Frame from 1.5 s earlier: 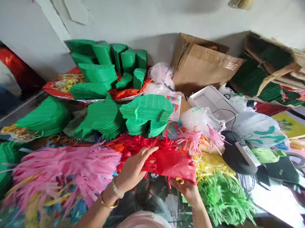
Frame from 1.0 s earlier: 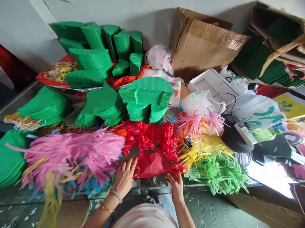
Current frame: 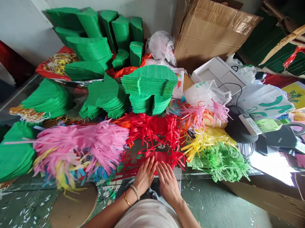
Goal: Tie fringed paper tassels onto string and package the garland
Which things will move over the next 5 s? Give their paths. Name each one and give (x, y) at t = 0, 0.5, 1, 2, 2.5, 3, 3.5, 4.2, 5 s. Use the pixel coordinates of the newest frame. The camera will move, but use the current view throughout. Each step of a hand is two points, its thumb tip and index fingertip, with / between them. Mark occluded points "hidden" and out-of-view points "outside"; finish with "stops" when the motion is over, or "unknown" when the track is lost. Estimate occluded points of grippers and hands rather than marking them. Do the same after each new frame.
red fringed paper tassel: (156, 161) (153, 160) (155, 161) (153, 162) (152, 161) (151, 161) stops
left hand: (151, 172)/(157, 162) (141, 164)/(142, 162) (146, 174)/(154, 166) (146, 165)/(149, 163) (140, 165)/(145, 158) (148, 165)/(152, 161) (143, 160)/(141, 162) (148, 164)/(150, 163) (145, 161)/(144, 163)
right hand: (163, 180)/(157, 168) (164, 165)/(163, 167) (160, 159)/(161, 162) (160, 162)/(160, 162) (160, 157)/(163, 160) (156, 165)/(152, 163) (158, 158)/(159, 159) (154, 163)/(151, 162) (153, 158)/(153, 159)

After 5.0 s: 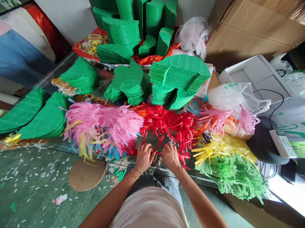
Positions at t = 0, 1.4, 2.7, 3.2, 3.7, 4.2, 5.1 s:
red fringed paper tassel: (159, 153) (163, 155) (161, 166) (157, 165) (163, 163) (160, 163) (163, 166)
left hand: (154, 152)/(153, 153) (161, 156)/(162, 157) (163, 149)/(164, 153) (161, 156)/(161, 160) (170, 160)/(169, 161) (168, 161)/(170, 164) (168, 165)/(170, 168)
right hand: (162, 151)/(162, 152) (168, 157)/(166, 159) (168, 163)/(165, 157) (176, 148)/(173, 148) (174, 161)/(173, 160) (171, 164)/(170, 163) (174, 168)/(172, 166)

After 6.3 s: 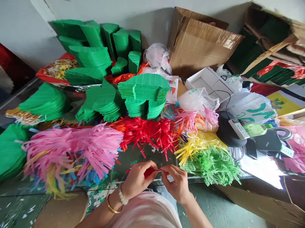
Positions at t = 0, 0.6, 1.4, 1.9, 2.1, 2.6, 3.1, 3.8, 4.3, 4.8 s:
red fringed paper tassel: (151, 172) (156, 156) (189, 110) stops
red fringed paper tassel: hidden hidden (150, 125) (142, 125) (147, 126) (147, 126) (151, 120) (154, 158) (153, 164) (147, 166)
left hand: (158, 172)/(158, 172) (169, 146)/(167, 149) (147, 134)/(150, 131) (135, 134)/(139, 129) (143, 137)/(148, 127) (139, 131)/(144, 119) (144, 121)/(146, 111) (119, 162)/(132, 151) (151, 173)/(155, 168) (134, 157)/(133, 149)
right hand: (165, 171)/(161, 172) (175, 143)/(172, 144) (154, 134)/(151, 132) (152, 134)/(149, 129) (152, 134)/(149, 130) (152, 132)/(148, 123) (160, 120)/(155, 108) (162, 164)/(153, 156) (154, 172)/(150, 164) (156, 176)/(152, 164)

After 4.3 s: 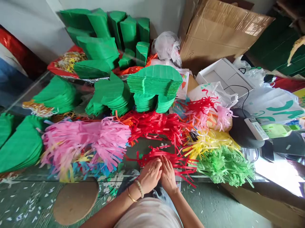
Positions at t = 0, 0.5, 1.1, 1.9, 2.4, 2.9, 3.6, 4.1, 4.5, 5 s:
red fringed paper tassel: (161, 160) (154, 162) (162, 161) (162, 161) (166, 160) (162, 160) (163, 158) (166, 159) (163, 156) (162, 157)
left hand: (159, 170)/(163, 165) (142, 153)/(140, 145) (157, 176)/(165, 164) (152, 155)/(152, 155) (162, 165)/(167, 167) (153, 163)/(160, 160) (154, 153)/(152, 154) (159, 161)/(164, 159) (160, 157)/(161, 157) (156, 149)/(152, 150)
right hand: (161, 168)/(158, 160) (163, 172)/(159, 160) (164, 173)/(161, 163) (172, 161)/(172, 166) (172, 160)/(172, 165) (166, 165)/(165, 160) (173, 160)/(172, 162) (173, 159)/(173, 158) (166, 160)/(163, 158) (171, 158)/(172, 160)

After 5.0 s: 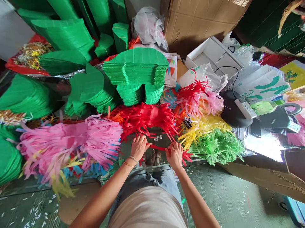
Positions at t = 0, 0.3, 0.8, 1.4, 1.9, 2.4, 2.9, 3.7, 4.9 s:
red fringed paper tassel: (158, 148) (158, 149) (158, 149) (158, 148) (160, 149) (163, 151) (161, 155) (157, 163) (157, 163)
left hand: (151, 142)/(147, 144) (151, 148)/(155, 149) (154, 150)/(158, 150) (154, 145)/(153, 144) (150, 148)/(155, 146) (157, 150)/(164, 148) (160, 157)/(160, 159) (159, 161)/(162, 166) (159, 148)/(165, 148)
right hand: (167, 148)/(168, 150) (165, 152)/(160, 151) (160, 152)/(160, 151) (163, 147)/(164, 148) (168, 149)/(164, 150) (168, 151)/(166, 153) (163, 157)/(162, 156) (165, 160)/(159, 162) (162, 160)/(158, 149)

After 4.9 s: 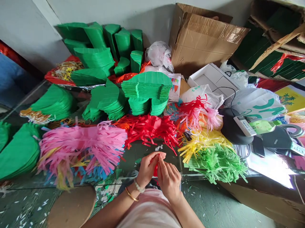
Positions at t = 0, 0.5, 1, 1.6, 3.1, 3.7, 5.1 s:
red fringed paper tassel: (156, 169) (149, 173) (144, 175) (154, 170) (155, 173) (155, 172) (205, 158)
left hand: (159, 155)/(164, 156) (146, 153)/(149, 157) (149, 160)/(151, 162) (160, 165)/(160, 169) (162, 165)/(161, 168) (161, 169)/(161, 171) (213, 157)/(212, 159)
right hand: (161, 167)/(158, 155) (166, 155)/(164, 156) (161, 153)/(161, 154) (162, 169)/(163, 169) (166, 167)/(166, 165) (164, 172)/(161, 170) (220, 158)/(216, 157)

